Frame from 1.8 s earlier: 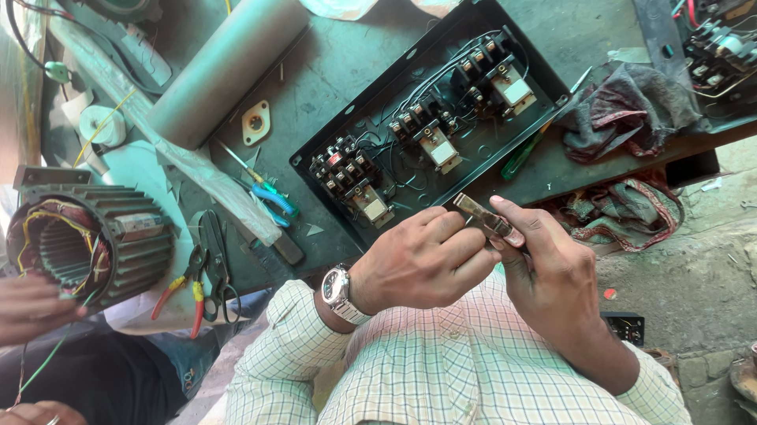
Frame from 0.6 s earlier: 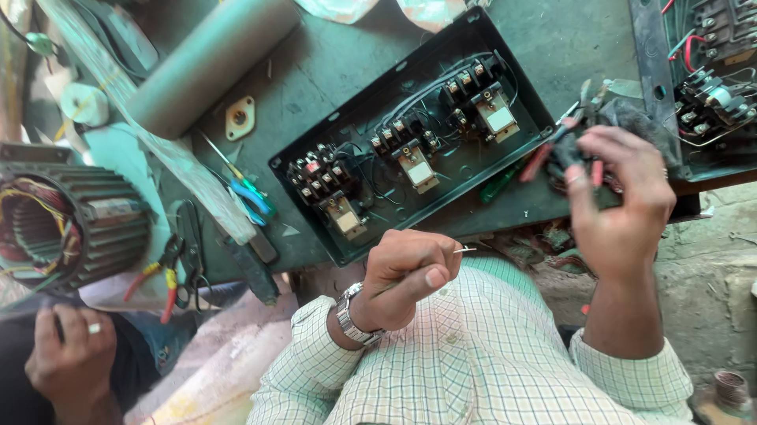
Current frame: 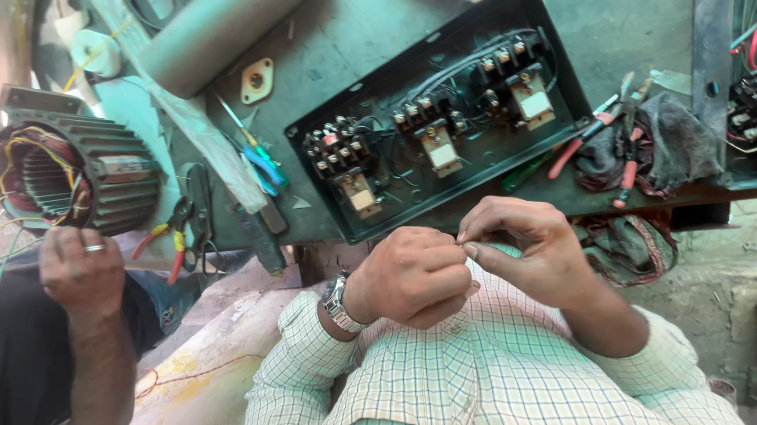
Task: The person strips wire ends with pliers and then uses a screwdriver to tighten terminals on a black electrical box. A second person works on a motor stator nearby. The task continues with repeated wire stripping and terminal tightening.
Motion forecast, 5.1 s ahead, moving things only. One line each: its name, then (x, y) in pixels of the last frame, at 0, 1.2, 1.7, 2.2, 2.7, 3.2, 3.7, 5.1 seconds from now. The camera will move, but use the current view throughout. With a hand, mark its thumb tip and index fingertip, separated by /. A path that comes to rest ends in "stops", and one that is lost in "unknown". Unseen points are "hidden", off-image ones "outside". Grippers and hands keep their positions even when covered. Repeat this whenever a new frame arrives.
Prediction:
short white wire: (460, 243) (321, 271) (328, 243) (350, 253) (378, 254) (382, 221) (367, 154) (348, 143)
left hand: (465, 290)/(445, 288) (284, 262)/(305, 271) (284, 242)/(299, 221) (328, 264)/(329, 257) (363, 273)/(361, 270) (359, 237)/(360, 221) (331, 185)/(319, 175) (348, 153)/(321, 131)
right hand: (470, 252)/(465, 239) (343, 272)/(345, 270) (362, 240)/(362, 239) (370, 228)/(367, 227) (385, 218)/(377, 214) (397, 208)/(393, 204) (379, 148)/(378, 147) (355, 137)/(359, 140)

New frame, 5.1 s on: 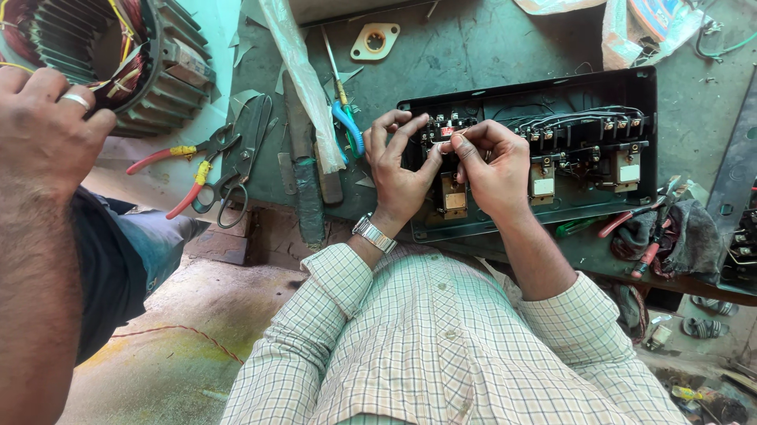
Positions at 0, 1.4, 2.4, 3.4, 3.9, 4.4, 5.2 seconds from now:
short white wire: (445, 141) (457, 130) (447, 125) (444, 140) stops
green-handled screwdriver: (584, 223) (645, 188) (488, 102) (505, 124) (485, 128) (479, 137) (555, 119)
left hand: (439, 150)/(426, 118) (437, 147)/(449, 136) (442, 139)/(447, 129) (439, 148)/(433, 146) stops
right hand: (455, 138)/(456, 143) (676, 218)/(742, 191) (506, 93)/(548, 59) (489, 120)/(535, 85) (481, 139)/(510, 92) (474, 145)/(485, 110) (598, 97)/(600, 62)

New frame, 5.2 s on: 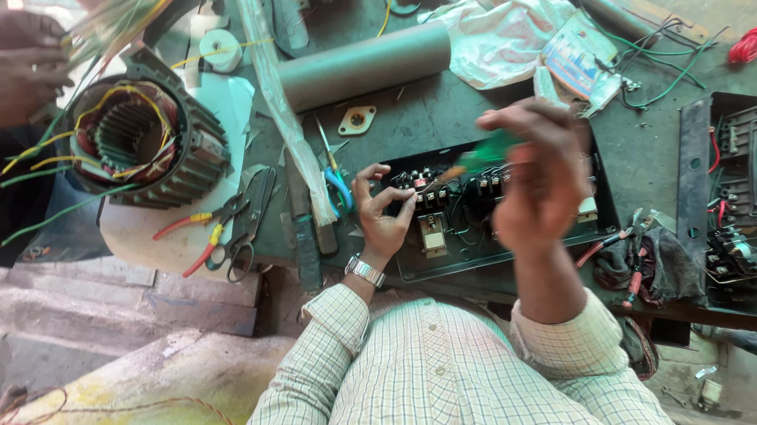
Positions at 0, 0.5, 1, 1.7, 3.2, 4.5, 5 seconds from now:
short white wire: (421, 189) (421, 190) (421, 189) (432, 180) (423, 185) (407, 184) (404, 188)
green-handled screwdriver: (479, 157) (451, 189) (445, 195) (490, 192) (451, 171) (443, 173) (425, 175)
right hand: (509, 139)/(499, 115) (424, 188)/(431, 182) (421, 185)/(433, 186) (534, 166)/(524, 168) (419, 156)/(431, 158) (448, 146)/(435, 126) (423, 161)/(407, 139)

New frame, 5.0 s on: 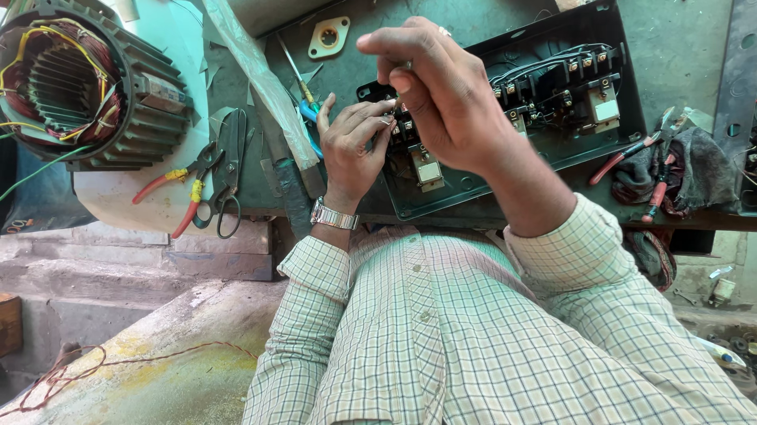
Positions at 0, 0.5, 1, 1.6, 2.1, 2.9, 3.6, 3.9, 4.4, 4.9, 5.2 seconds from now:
short white wire: (392, 116) hidden hidden hidden hidden hidden hidden hidden hidden hidden (367, 120)
green-handled screwdriver: (402, 94) hidden hidden hidden hidden hidden hidden (366, 76) (352, 92) (375, 71) (463, 104)
left hand: (390, 123)/(390, 123) (390, 125)/(390, 122) (388, 126)/(385, 120) (375, 130)/(371, 113) (378, 130)/(369, 111) (374, 124)/(369, 104) (359, 141)/(356, 127) (356, 143)/(350, 122) (363, 133)/(358, 111) (371, 134)/(364, 112) (376, 123)/(373, 119)
right hand: (397, 76)/(372, 48) (377, 90)/(365, 76) (380, 109)/(359, 78) (340, 98)/(328, 48) (340, 98)/(325, 45) (345, 95)/(328, 66) (335, 90)/(343, 110) (328, 41)/(339, 80) (312, 109)/(303, 112) (354, 35)/(352, 60) (430, 82)/(428, 91)

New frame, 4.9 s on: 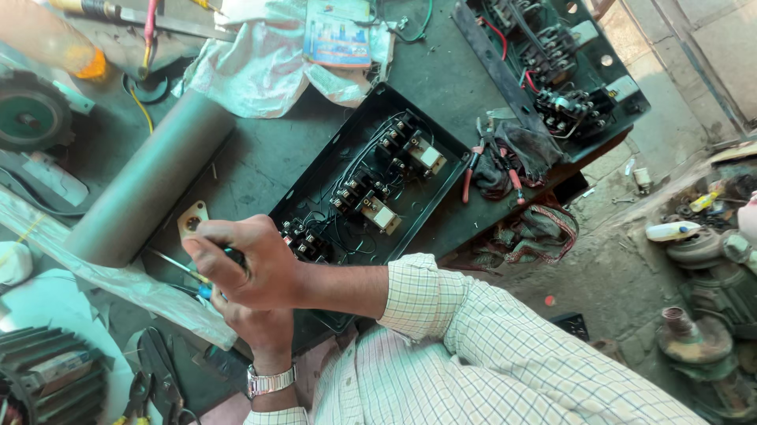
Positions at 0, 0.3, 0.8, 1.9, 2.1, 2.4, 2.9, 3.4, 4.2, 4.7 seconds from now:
short white wire: hidden (265, 266) (259, 274) hidden hidden (238, 307) (252, 285) (265, 275) hidden hidden
green-handled screwdriver: (231, 254) (307, 244) (533, 219) (533, 159) (532, 165) (527, 167) (540, 180) (529, 165) (541, 160) (539, 156)
right hand: (192, 247)/(207, 256) (267, 253)/(276, 250) (506, 214)/(509, 224) (555, 188)/(559, 194) (549, 195)/(557, 198) (537, 204)/(545, 201) (526, 185)/(534, 190) (515, 171)/(522, 177) (527, 155)/(528, 167) (531, 146)/(530, 161)

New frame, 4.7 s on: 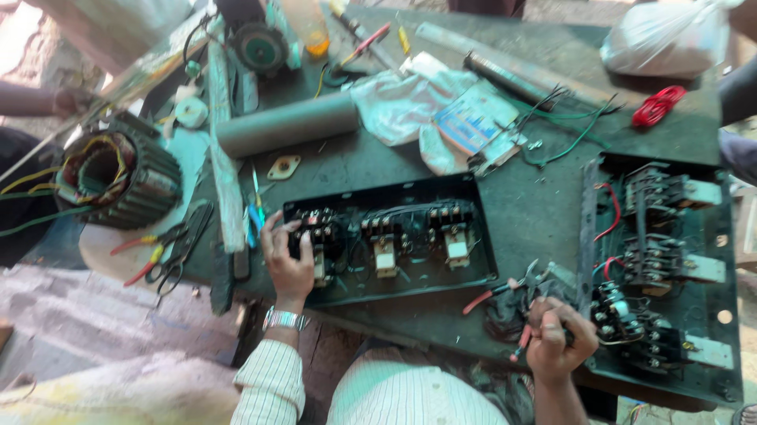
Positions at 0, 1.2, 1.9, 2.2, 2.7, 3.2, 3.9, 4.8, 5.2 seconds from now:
green-handled screwdriver: (554, 331) (546, 323) (551, 320) (547, 316) (544, 319) (544, 321) (452, 299) (364, 264) (368, 264)
left hand: (305, 234)/(297, 223) (307, 232)/(288, 214) (300, 231)/(289, 212) (317, 232)/(316, 213) (328, 225)/(322, 221) (331, 217)/(320, 222) (326, 235)/(321, 230) (333, 239)/(331, 230) (335, 241)/(333, 232)
right hand: (550, 315)/(544, 329) (554, 310)/(553, 327) (568, 304)/(566, 325) (567, 300)/(563, 322) (564, 308)/(563, 319) (567, 310)/(564, 327) (423, 279)/(431, 282) (343, 248)/(347, 227) (348, 251)/(347, 227)

